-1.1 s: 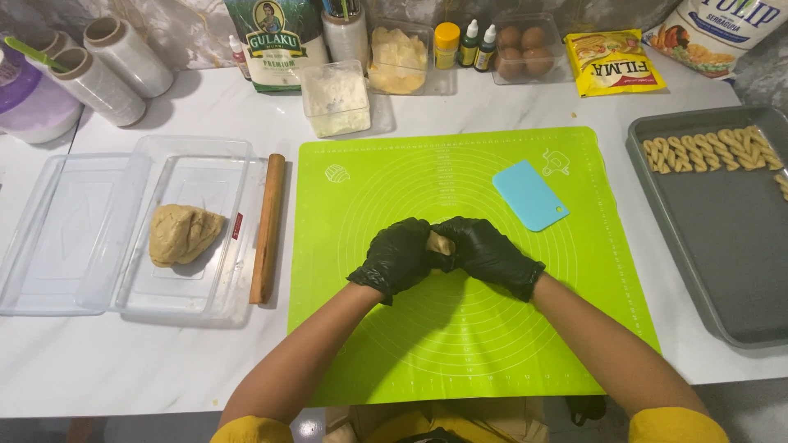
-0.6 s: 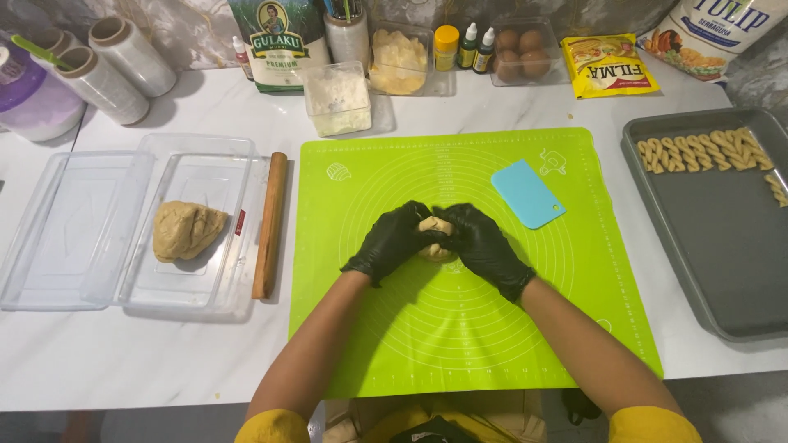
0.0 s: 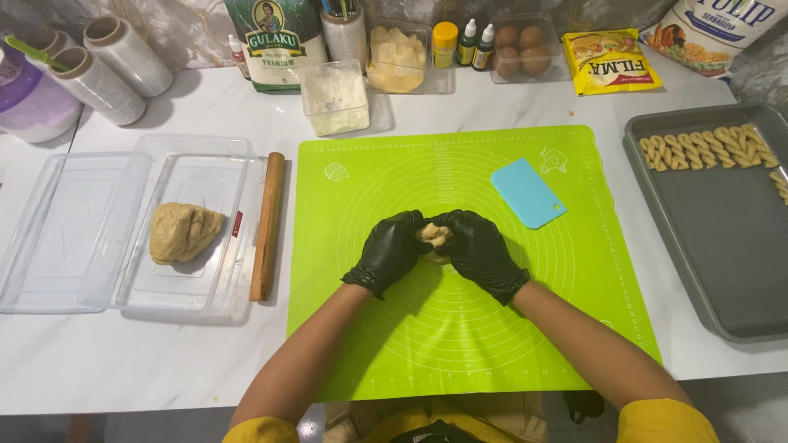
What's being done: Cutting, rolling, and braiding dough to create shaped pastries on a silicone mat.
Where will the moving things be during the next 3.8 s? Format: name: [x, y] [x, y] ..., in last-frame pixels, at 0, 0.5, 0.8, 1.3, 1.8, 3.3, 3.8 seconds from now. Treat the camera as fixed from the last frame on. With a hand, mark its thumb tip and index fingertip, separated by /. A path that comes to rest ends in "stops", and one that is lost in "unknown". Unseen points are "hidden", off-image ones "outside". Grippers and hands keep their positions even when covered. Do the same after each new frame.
small ball of dough: [435, 240] [439, 244] [450, 241] [458, 234] [465, 267] [462, 258] [419, 257]
left hand: [434, 244]/[425, 225] [451, 267]/[438, 197] [470, 260]/[464, 206] [461, 233]/[462, 229] [459, 224]/[486, 229] [424, 220]/[453, 199] [378, 213]/[422, 256]
right hand: [430, 241]/[434, 211] [445, 241]/[443, 202] [474, 205]/[474, 184] [480, 198]/[478, 185] [432, 252]/[438, 234] [460, 228]/[452, 251] [443, 241]/[432, 215]

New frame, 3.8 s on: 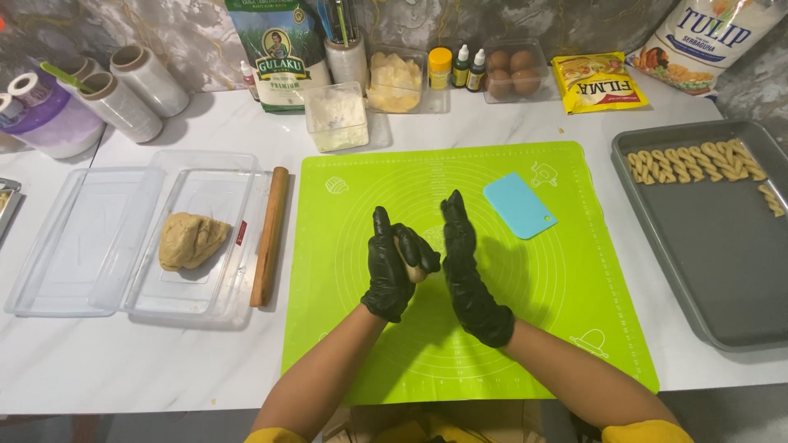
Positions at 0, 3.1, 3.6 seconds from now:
small ball of dough: [411, 263] [420, 229] [428, 247]
left hand: [372, 221]/[414, 262] [381, 162]/[390, 98] [414, 170]/[395, 75]
right hand: [430, 244]/[420, 221] [522, 243]/[529, 230] [434, 345]/[464, 275]

